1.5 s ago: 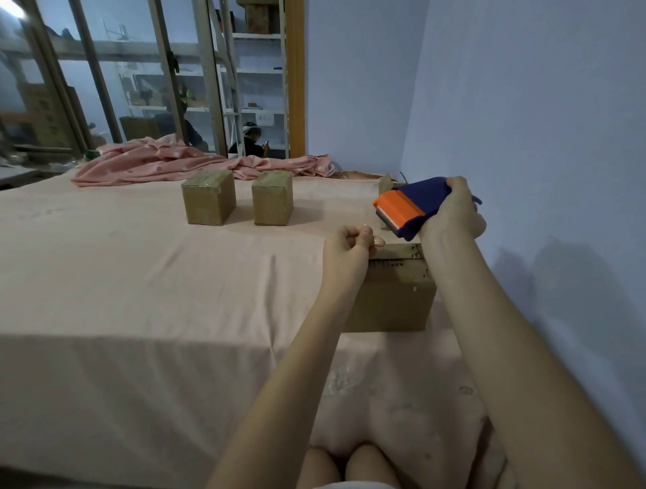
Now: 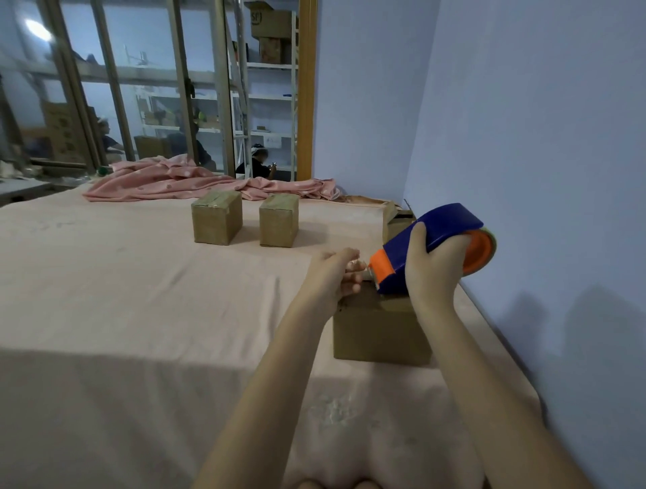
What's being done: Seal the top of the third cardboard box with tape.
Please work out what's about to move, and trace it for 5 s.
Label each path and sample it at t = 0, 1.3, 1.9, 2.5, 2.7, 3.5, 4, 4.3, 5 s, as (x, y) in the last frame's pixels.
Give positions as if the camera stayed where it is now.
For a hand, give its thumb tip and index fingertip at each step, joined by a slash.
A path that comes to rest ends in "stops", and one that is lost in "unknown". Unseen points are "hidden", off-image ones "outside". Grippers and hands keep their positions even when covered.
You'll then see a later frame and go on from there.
blue and orange tape dispenser: (432, 247) (407, 235) (402, 234) (404, 237) (408, 235) (420, 249) (450, 255) (444, 252) (413, 246)
brown cardboard box: (382, 321) (382, 321) (382, 321) (382, 321) (382, 321) (383, 313) (385, 309) (384, 311) (359, 312)
left hand: (357, 253)/(358, 257) (329, 270)/(335, 272) (326, 264)/(323, 255) (319, 317)/(328, 320) (340, 276)/(328, 257) (393, 318)/(353, 264) (390, 315)/(352, 264) (391, 316)/(354, 264) (386, 322)/(354, 265)
right hand: (417, 224)/(443, 219) (374, 224)/(402, 207) (368, 225)/(392, 209) (374, 225)/(398, 211) (376, 224)/(401, 207) (396, 235)/(420, 227) (447, 233)/(467, 234) (417, 235)/(442, 228) (389, 227)/(410, 223)

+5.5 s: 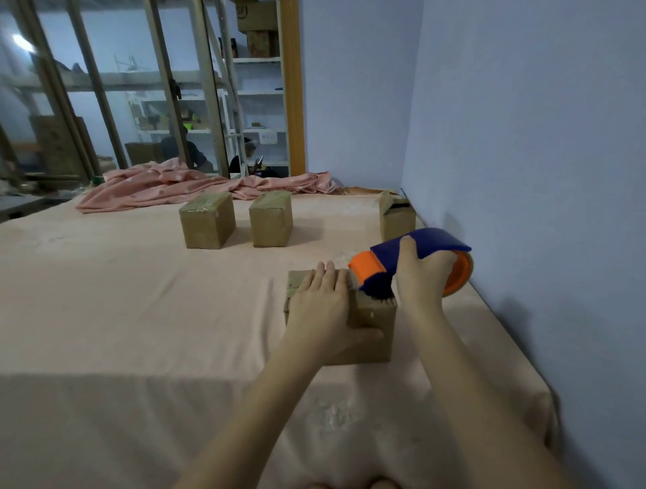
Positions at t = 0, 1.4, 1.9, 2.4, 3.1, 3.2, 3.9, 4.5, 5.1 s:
blue and orange tape dispenser: (414, 260) (423, 234) (441, 270) (484, 256) (448, 257) (448, 257) (453, 243) (429, 293) (438, 308)
left hand: (382, 324)/(346, 255) (398, 316)/(363, 254) (401, 316)/(365, 253) (400, 314)/(363, 254) (403, 318)/(363, 251) (404, 316)/(362, 251) (408, 319)/(382, 254) (406, 307)/(371, 252) (285, 264)/(279, 245)
right hand: (405, 238)/(426, 239) (388, 223)/(413, 208) (442, 250)/(445, 254) (480, 232)/(495, 235) (416, 237)/(439, 230) (413, 246)/(432, 238) (427, 263)/(437, 256) (440, 322)/(432, 298) (396, 279)/(389, 261)

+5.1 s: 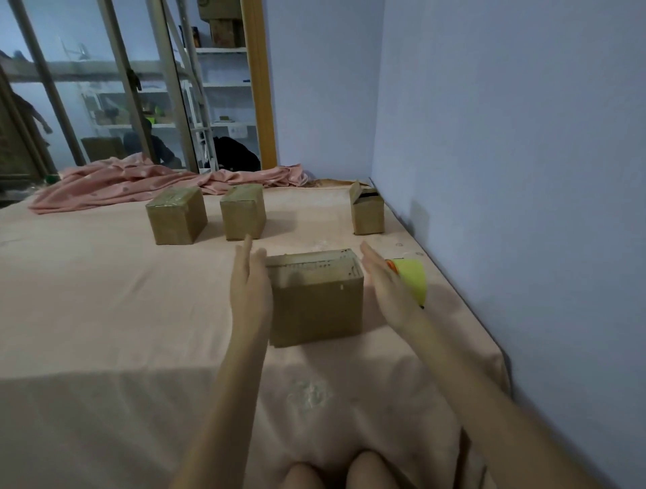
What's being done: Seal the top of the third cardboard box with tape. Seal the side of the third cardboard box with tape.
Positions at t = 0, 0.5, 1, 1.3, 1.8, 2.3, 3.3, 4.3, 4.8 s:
blue and orange tape dispenser: (406, 281) (406, 281) (406, 281) (406, 281) (406, 281) (406, 281) (444, 235) (464, 236) (451, 242)
brown cardboard box: (314, 296) (317, 293) (313, 294) (312, 294) (327, 288) (345, 285) (339, 286) stops
left hand: (257, 248)/(250, 230) (269, 270)/(262, 257) (269, 271)/(285, 278) (259, 259)/(239, 253) (316, 280)/(302, 258) (352, 280)/(322, 265) (400, 278)/(379, 252) (376, 260)/(392, 259) (360, 259)/(377, 270)
right hand: (363, 257)/(356, 241) (358, 261)/(354, 246) (352, 262)/(347, 265) (368, 272)/(375, 277) (346, 279)/(351, 268) (404, 320)/(407, 300) (499, 206)/(477, 204) (501, 214)/(484, 185) (480, 207)/(469, 201)

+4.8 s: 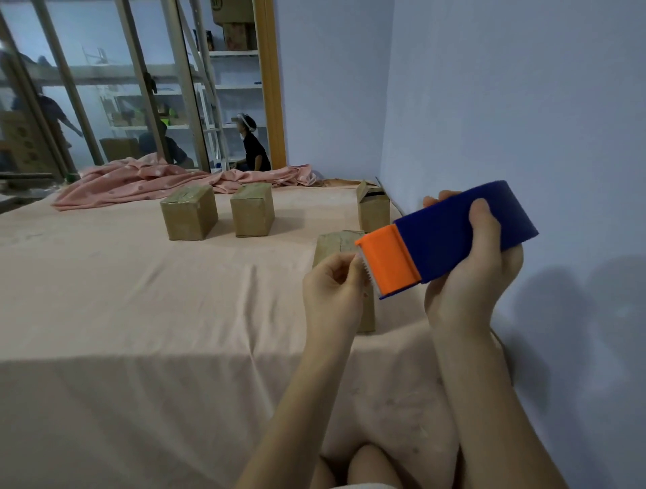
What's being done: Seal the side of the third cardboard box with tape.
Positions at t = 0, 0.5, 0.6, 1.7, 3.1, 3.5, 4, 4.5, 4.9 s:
blue and orange tape dispenser: (447, 237) (436, 234) (450, 228) (430, 218) (404, 214) (397, 211) (413, 216) (432, 228) (446, 230)
left hand: (360, 254)/(377, 264) (324, 258)/(334, 272) (302, 263)/(312, 278) (290, 250)/(291, 271) (310, 267)/(312, 291) (298, 297)/(302, 298) (345, 295)/(295, 255) (358, 290)/(360, 264) (359, 296)/(359, 272)
right hand: (472, 203)/(465, 199) (455, 201)/(471, 205) (466, 198)/(482, 202) (416, 190)/(455, 183) (368, 199)/(399, 189) (354, 205)/(381, 189) (379, 192)/(409, 182) (416, 198)/(437, 198) (447, 200)/(465, 195)

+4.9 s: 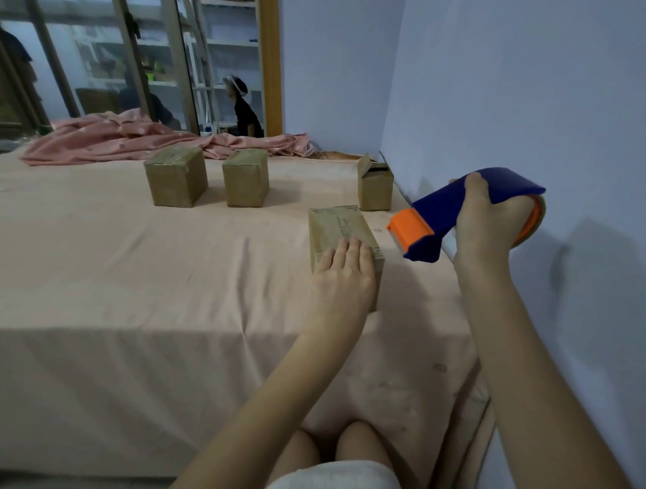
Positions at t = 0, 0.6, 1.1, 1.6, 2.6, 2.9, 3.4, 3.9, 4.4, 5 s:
blue and orange tape dispenser: (467, 211) (454, 213) (448, 219) (423, 206) (409, 264) stops
left hand: (362, 277)/(363, 252) (367, 272)/(368, 261) (358, 270)/(349, 238) (355, 274)/(348, 253) (355, 252)/(328, 211) (322, 263)/(306, 238) (297, 262)/(303, 242) (311, 270)/(305, 246) (319, 265)/(310, 246) (330, 259)/(306, 247)
right hand: (469, 178)/(488, 174) (440, 177)/(464, 177) (427, 199)/(442, 206) (393, 233)/(407, 228) (412, 246)/(407, 209) (373, 251)/(370, 229) (377, 263)/(367, 239) (363, 269)/(367, 241) (363, 266)/(365, 241) (355, 265)/(365, 241)

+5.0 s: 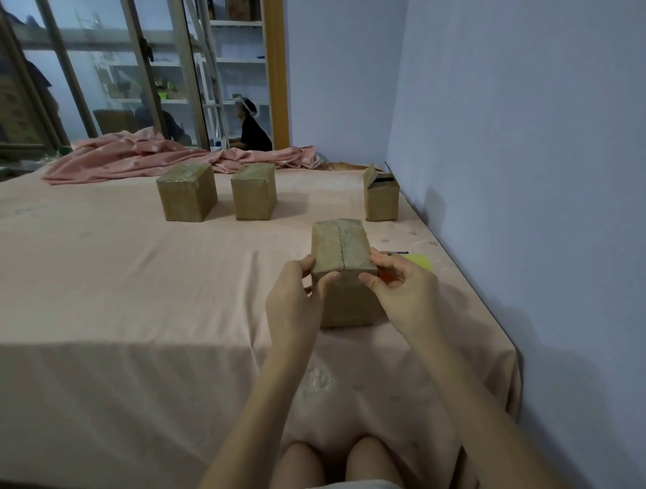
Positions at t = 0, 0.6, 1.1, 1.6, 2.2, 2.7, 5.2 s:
blue and orange tape dispenser: (409, 269) (409, 269) (409, 269) (409, 269) (409, 269) (409, 269) (517, 236)
brown cardboard box: (344, 273) (341, 270) (340, 273) (339, 271) (319, 253) (348, 257) (363, 262)
left hand: (335, 270)/(311, 258) (321, 272)/(311, 253) (333, 266)/(312, 262) (306, 259)/(310, 253) (331, 279)/(303, 249) (327, 213)/(328, 222) (414, 258)/(416, 249)
right hand: (360, 275)/(370, 250) (359, 273)/(365, 252) (348, 267)/(365, 251) (378, 248)/(370, 256) (361, 193)/(353, 196) (334, 322)/(324, 285) (515, 209)/(533, 200)

